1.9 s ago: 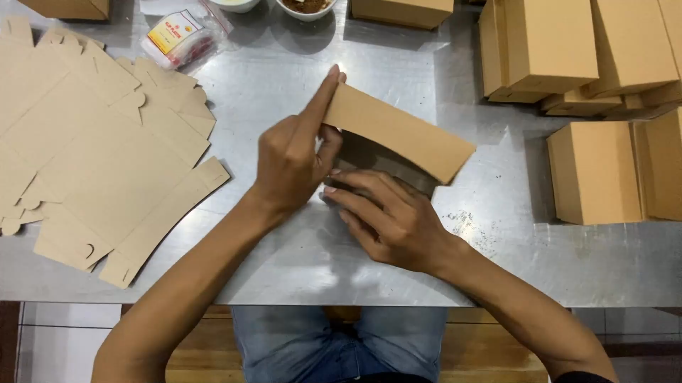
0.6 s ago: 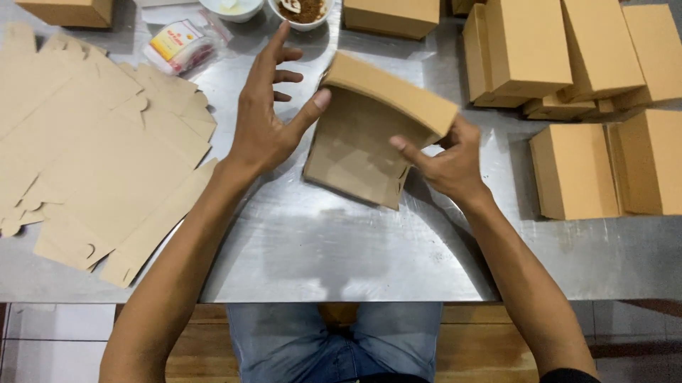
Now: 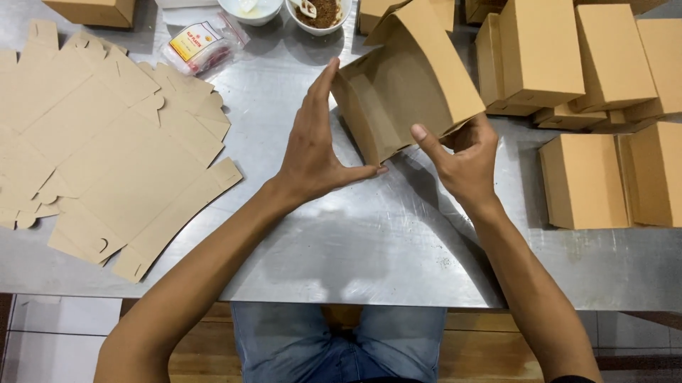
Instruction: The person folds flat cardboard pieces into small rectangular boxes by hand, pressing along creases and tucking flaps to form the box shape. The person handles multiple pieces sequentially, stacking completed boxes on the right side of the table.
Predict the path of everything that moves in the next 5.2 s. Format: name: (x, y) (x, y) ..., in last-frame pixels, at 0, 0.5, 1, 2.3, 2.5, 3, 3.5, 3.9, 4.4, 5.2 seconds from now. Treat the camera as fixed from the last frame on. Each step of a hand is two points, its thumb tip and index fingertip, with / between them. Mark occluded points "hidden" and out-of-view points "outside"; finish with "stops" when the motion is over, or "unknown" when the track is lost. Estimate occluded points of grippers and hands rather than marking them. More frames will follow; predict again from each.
brown cardboard box: (407, 85) (393, 92) (376, 105) (377, 101) (385, 109) (388, 112) (404, 124) (405, 86) (397, 46) (398, 42)
left hand: (390, 169)/(332, 67) (390, 174)/(360, 83) (389, 166)/(363, 88) (385, 161)/(347, 97) (386, 169)/(345, 76) (381, 158)/(374, 95) (374, 146)/(357, 80) (363, 131)/(344, 73) (353, 120)/(343, 76) (365, 135)/(359, 118)
right hand: (415, 126)/(439, 95) (406, 142)/(423, 144) (393, 153)/(397, 117) (396, 157)/(397, 104) (404, 144)/(401, 100) (377, 155)/(377, 113) (398, 170)/(406, 124) (414, 127)/(400, 78) (406, 78)/(388, 32) (204, 207)/(169, 182)

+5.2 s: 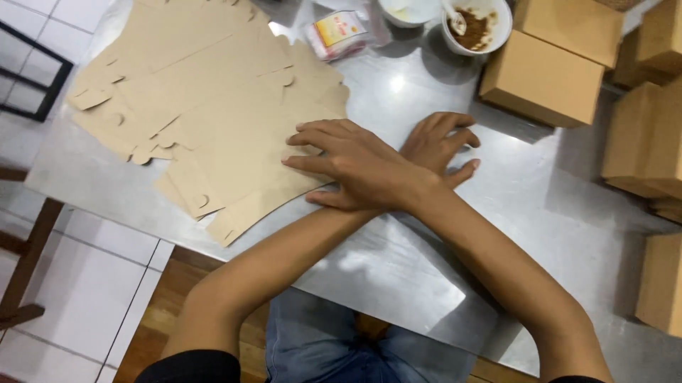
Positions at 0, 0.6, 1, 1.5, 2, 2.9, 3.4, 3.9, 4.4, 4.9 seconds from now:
flat die-cut cardboard sheet: (226, 115) (220, 114) (221, 111) (307, 161) (418, 208) (405, 185) (403, 178) (401, 178) (397, 174) (396, 174)
left hand: (474, 166)/(473, 147) (474, 163)/(473, 148) (475, 161)/(474, 148) (480, 148)/(482, 136) (473, 124)/(481, 115) (486, 240)/(501, 175) (492, 236)/(507, 170) (489, 232)/(505, 166) (491, 227)/(512, 177) (484, 229)/(505, 175)
right hand: (314, 194)/(291, 161) (295, 169)/(278, 175) (286, 180)/(286, 184) (393, 177)/(387, 182) (542, 255)/(535, 271) (534, 226)/(513, 198) (530, 204)/(527, 171) (512, 205)/(551, 159) (504, 193)/(520, 160) (516, 182)/(524, 155)

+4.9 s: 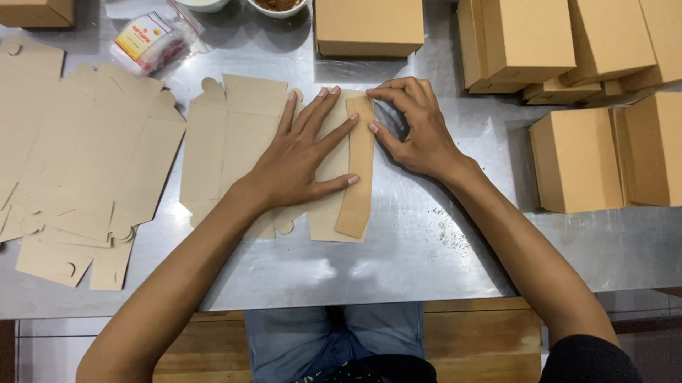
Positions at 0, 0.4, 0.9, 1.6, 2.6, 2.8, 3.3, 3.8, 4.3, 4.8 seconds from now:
right hand: (373, 123)/(367, 95) (368, 146)/(365, 97) (364, 186)/(362, 103) (358, 216)/(355, 105) (368, 135)/(369, 93) (366, 130)/(368, 97) (369, 130)/(368, 100) (360, 179)/(361, 110) (356, 218)/(359, 109) (364, 170)/(370, 95)

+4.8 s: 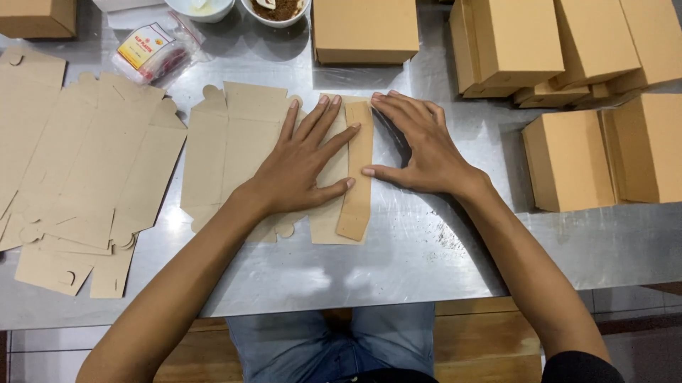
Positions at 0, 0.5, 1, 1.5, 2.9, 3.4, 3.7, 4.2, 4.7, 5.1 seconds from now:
right hand: (364, 175)/(369, 102) (368, 136)/(364, 111) (371, 122)/(371, 108) (364, 161)/(370, 108) (358, 226)/(357, 111) (363, 182)/(369, 101) (369, 153)/(373, 98) (372, 127)/(372, 105) (367, 148)/(367, 110) (364, 168)/(365, 112)

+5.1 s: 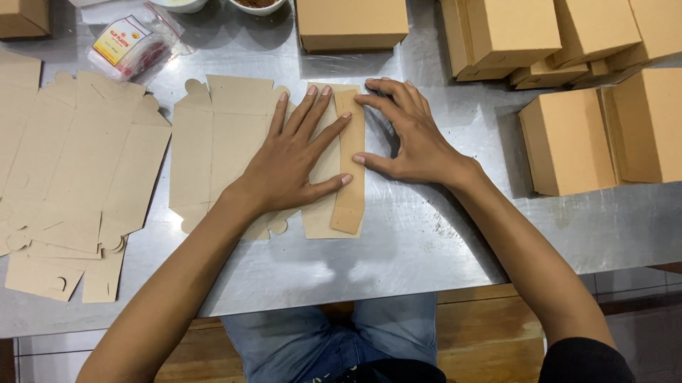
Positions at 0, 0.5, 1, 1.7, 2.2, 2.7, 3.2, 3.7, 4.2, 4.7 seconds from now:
left hand: (353, 181)/(352, 118) (351, 181)/(352, 118) (350, 180)/(351, 119) (350, 181)/(351, 119) (350, 181)/(352, 118) (350, 181)/(352, 119) (343, 161)/(340, 102) (345, 160)/(337, 101) (345, 159)/(346, 105) (347, 161)/(352, 106)
right hand: (356, 159)/(354, 100) (355, 197)/(352, 99) (355, 181)/(354, 94) (359, 135)/(361, 89) (364, 117)/(362, 97) (364, 136)/(362, 100) (355, 171)/(355, 102) (352, 203)/(349, 112) (353, 196)/(353, 102) (372, 125)/(376, 84)

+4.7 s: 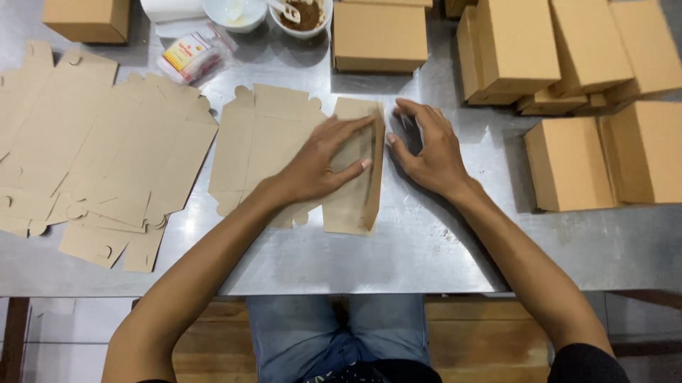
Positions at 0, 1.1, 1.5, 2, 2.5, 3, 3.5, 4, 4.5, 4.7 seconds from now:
flat die-cut cardboard sheet: (300, 159) (331, 124) (331, 103) (311, 167) (307, 163) (301, 157) stops
left hand: (368, 163)/(376, 116) (253, 86)/(201, 4) (233, 79)/(225, 69) (203, 82)/(220, 76) (365, 191)/(375, 139) (360, 178)/(381, 121) (367, 185)/(382, 138) stops
right hand: (390, 136)/(397, 100) (424, 119)/(438, 108) (444, 112)/(449, 109) (403, 167)/(391, 177) (397, 183)/(375, 146) (373, 196)/(396, 98) (368, 214)/(390, 103) (373, 179)/(400, 88) (384, 137)/(404, 87) (388, 133)/(405, 87)

